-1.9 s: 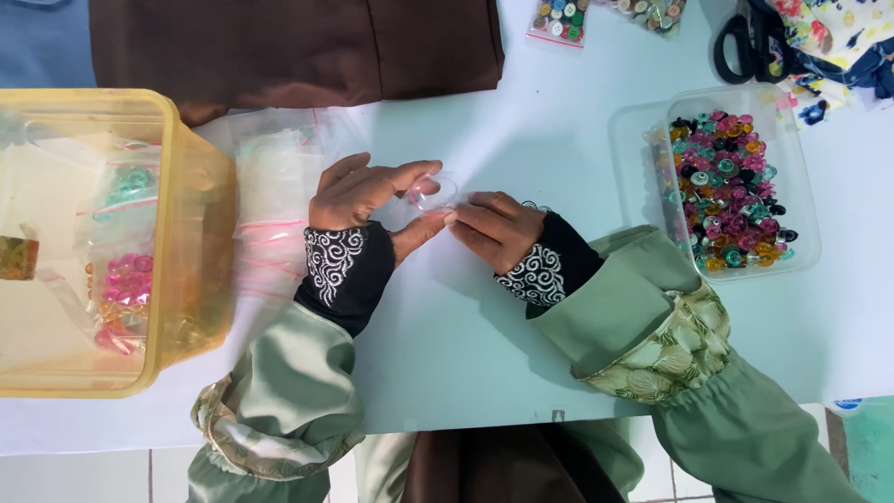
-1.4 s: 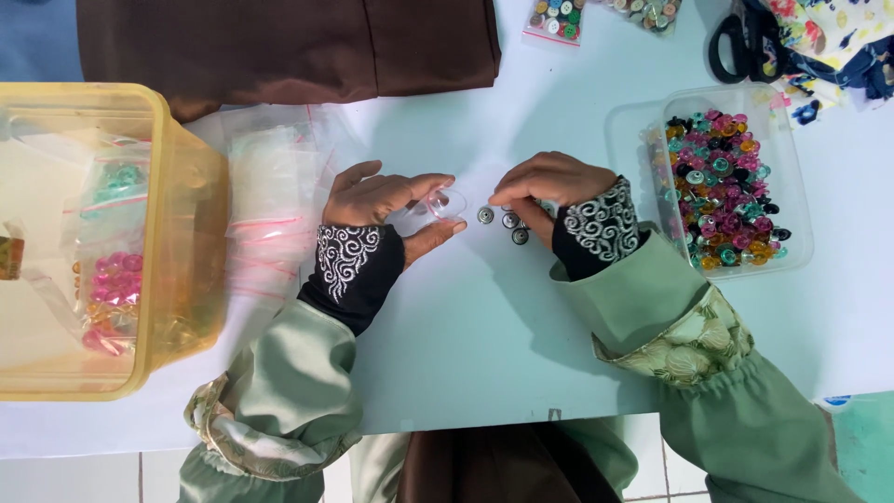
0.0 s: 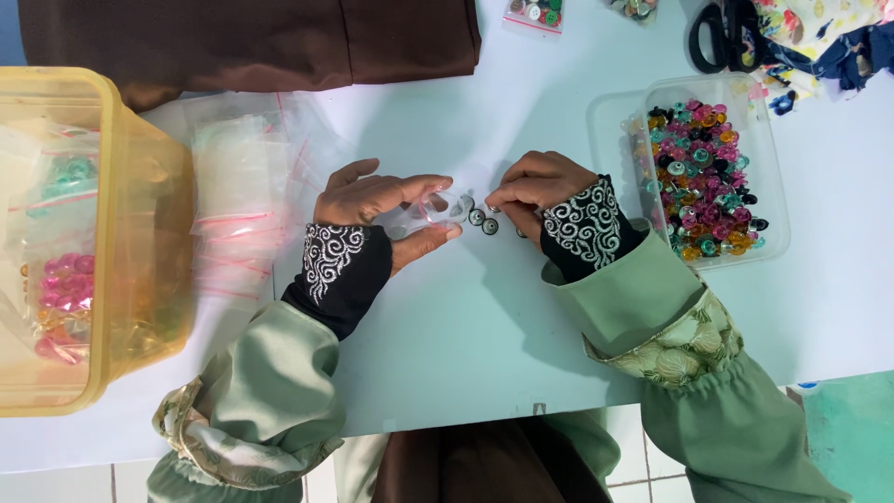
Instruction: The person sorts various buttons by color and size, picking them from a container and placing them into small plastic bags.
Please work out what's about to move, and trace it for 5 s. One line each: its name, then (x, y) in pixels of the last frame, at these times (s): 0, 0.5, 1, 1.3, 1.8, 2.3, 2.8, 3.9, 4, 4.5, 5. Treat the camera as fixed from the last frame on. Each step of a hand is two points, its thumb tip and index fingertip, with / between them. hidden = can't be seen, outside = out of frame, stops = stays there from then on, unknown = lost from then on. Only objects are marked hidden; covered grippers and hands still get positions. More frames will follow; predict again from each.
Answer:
small clear zip bag: (426, 211) (439, 222) (423, 204) (421, 211) (439, 223) (426, 222) (422, 222) (447, 229) (443, 223) (436, 223) (445, 228)
left hand: (450, 229)/(443, 182) (452, 232)/(459, 191) (446, 217)/(436, 170) (445, 220)/(438, 176) (461, 240)/(460, 194) (455, 235)/(450, 188) (455, 232)/(447, 187) (472, 248)/(462, 198) (466, 240)/(456, 191) (459, 240)/(451, 192) (471, 246)/(462, 198)
right hand: (501, 193)/(495, 199) (471, 220)/(459, 206) (454, 221)/(456, 223) (477, 206)/(469, 217) (480, 210)/(470, 209) (513, 239)/(502, 193) (499, 204)/(492, 211) (502, 197)/(493, 186) (502, 233)/(493, 188) (487, 214)/(483, 221) (504, 198)/(500, 198)

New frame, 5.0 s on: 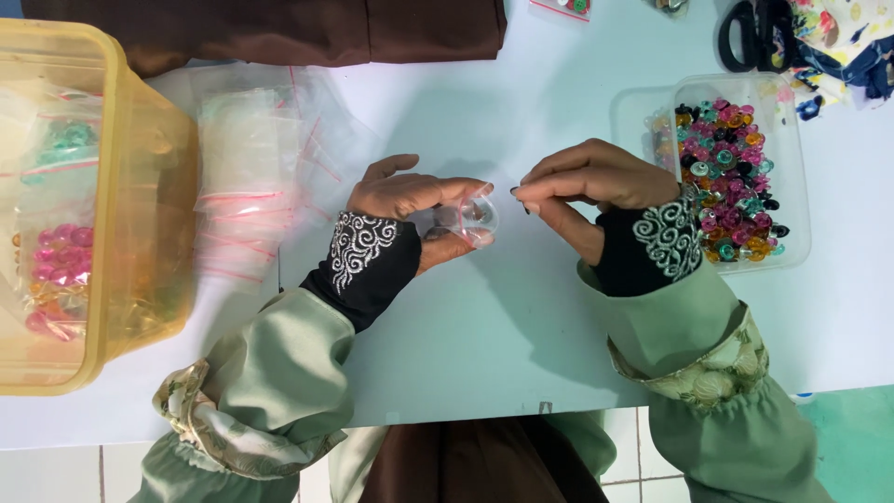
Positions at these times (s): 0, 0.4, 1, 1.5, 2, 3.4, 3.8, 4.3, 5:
small clear zip bag: (461, 218) (466, 225) (436, 188) (467, 222) (486, 221) (487, 219) (488, 213) (500, 204) (472, 198)
left hand: (487, 238)/(481, 188) (480, 250)/(488, 202) (459, 207)/(456, 159) (480, 245)/(479, 197) (501, 287)/(508, 191) (502, 252)/(503, 219) (496, 255)/(502, 215) (496, 238)/(495, 214) (486, 219)/(478, 176)
right hand: (527, 190)/(524, 190) (507, 218)/(500, 224) (470, 214)/(472, 221) (507, 226)/(508, 216) (513, 217)/(521, 217) (515, 192)/(517, 192) (523, 183)/(525, 185) (507, 189)/(514, 190) (483, 234)/(493, 208)

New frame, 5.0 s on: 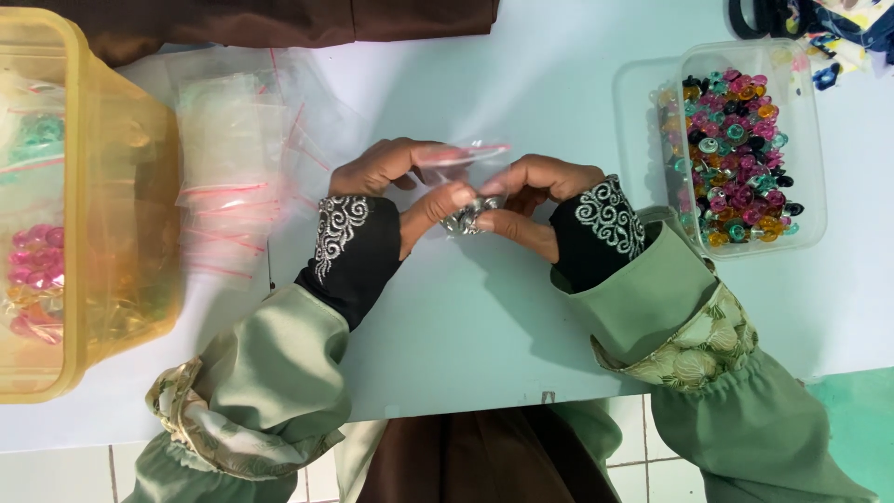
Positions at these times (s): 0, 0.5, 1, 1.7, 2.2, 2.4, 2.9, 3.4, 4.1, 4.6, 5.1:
small clear zip bag: (467, 186) (473, 216) (475, 211) (499, 167) (481, 180) (480, 189) (479, 206) (480, 208) (494, 140) (483, 143) (485, 150)
left hand: (481, 208)/(472, 162) (476, 197)/(478, 192) (462, 177)/(467, 183) (479, 192)/(471, 153) (467, 181)/(484, 173) (483, 193)/(487, 179) (482, 199)/(476, 176) (478, 202)/(482, 180) (475, 192)/(468, 162) (450, 165)/(450, 143) (471, 189)/(453, 143)
right hand: (479, 223)/(489, 196) (496, 185)/(499, 184) (502, 177)/(498, 183) (525, 162)/(526, 162) (528, 160)/(542, 128) (513, 171)/(516, 168) (496, 186)/(493, 182) (494, 191)/(493, 188) (571, 132)/(555, 134) (529, 158)/(522, 154) (504, 183)/(502, 157)

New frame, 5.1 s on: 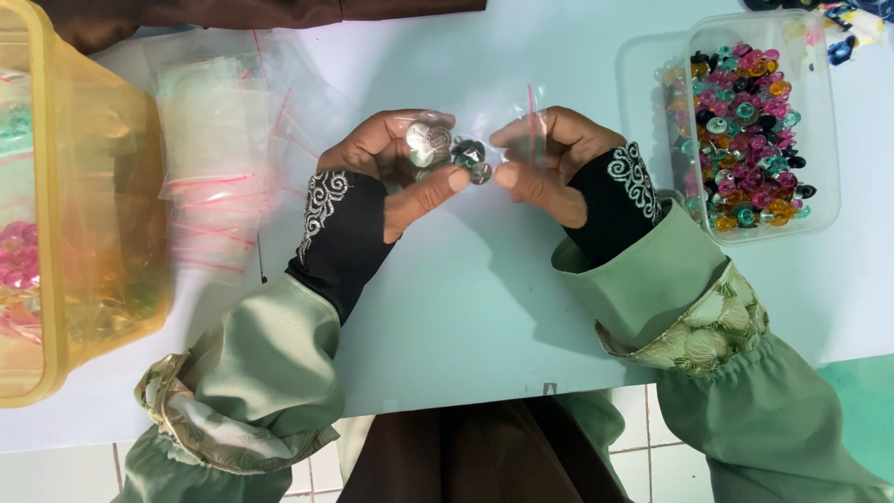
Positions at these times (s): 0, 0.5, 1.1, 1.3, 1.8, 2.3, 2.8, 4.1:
small clear zip bag: (478, 136) (491, 151) (459, 138) (456, 140) (467, 177) (472, 197) (455, 210) hidden
left hand: (464, 176)/(444, 129) (475, 188)/(467, 148) (481, 197)/(470, 162) (474, 197)/(465, 163) (474, 182)/(469, 151) (475, 207)/(474, 182) (454, 182)/(448, 176) (3, 266)/outside
right hand: (499, 170)/(497, 143) (498, 172)/(505, 149) (478, 208)/(488, 156) (493, 181)/(495, 158) (482, 190)/(485, 167) (493, 168)/(494, 168) (488, 168)/(493, 167) (225, 178)/(185, 164)

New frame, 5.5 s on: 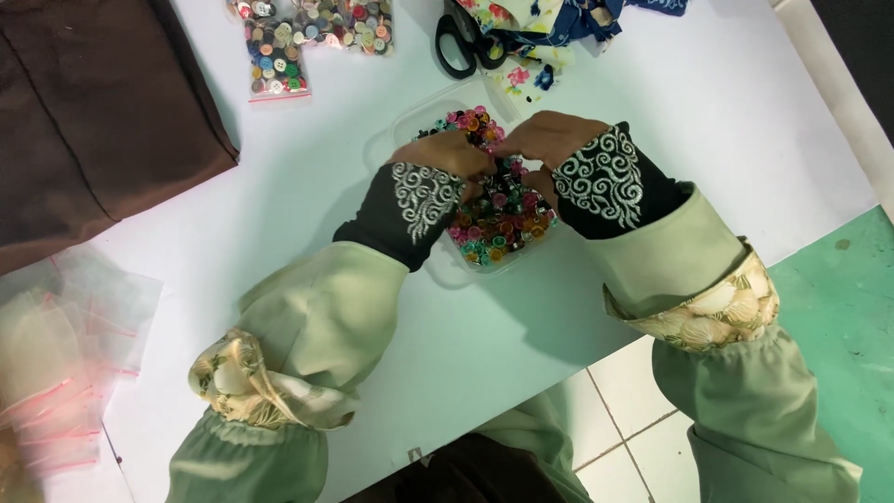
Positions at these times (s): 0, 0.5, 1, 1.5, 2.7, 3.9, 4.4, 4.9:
left hand: (485, 138)/(479, 140) (482, 151)/(484, 123) (480, 148)/(475, 174) (487, 181)/(484, 191) (432, 204)/(431, 172) (304, 278)/(294, 245) (418, 201)/(419, 172) (471, 143)/(468, 132)
right hand: (509, 172)/(497, 132) (510, 178)/(502, 162) (498, 188)/(497, 171) (479, 185)/(492, 175) (483, 188)/(481, 174) (320, 288)/(306, 271) (496, 135)/(470, 107) (489, 174)/(482, 157)

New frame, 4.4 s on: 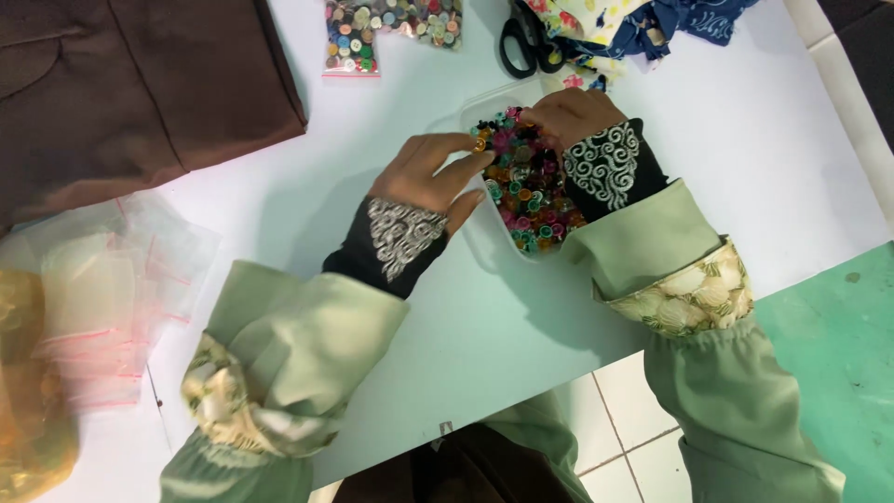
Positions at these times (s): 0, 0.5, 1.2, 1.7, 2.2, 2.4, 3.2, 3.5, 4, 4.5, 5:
pink translucent button: hidden hidden (541, 132) (547, 144) (361, 211) (368, 225) (360, 235) (360, 235) (360, 235) (360, 235) hidden
left hand: (481, 182)/(488, 153) (522, 139)/(519, 129) (551, 130)/(543, 126) (543, 155)/(549, 140) (356, 218)/(357, 205) (361, 226)/(363, 213) (534, 209)/(528, 205) (540, 202)/(530, 200) (564, 164)/(553, 154) (536, 192)/(561, 146) (543, 201)/(526, 202)
right hand: (542, 136)/(521, 106) (536, 170)/(530, 153) (572, 153)/(558, 136) (573, 147)/(555, 134) (414, 226)/(402, 215) (382, 214)/(390, 208) (557, 223)/(548, 199) (522, 191)/(534, 187) (578, 174)/(569, 161) (582, 175)/(572, 165) (585, 178)/(578, 168)

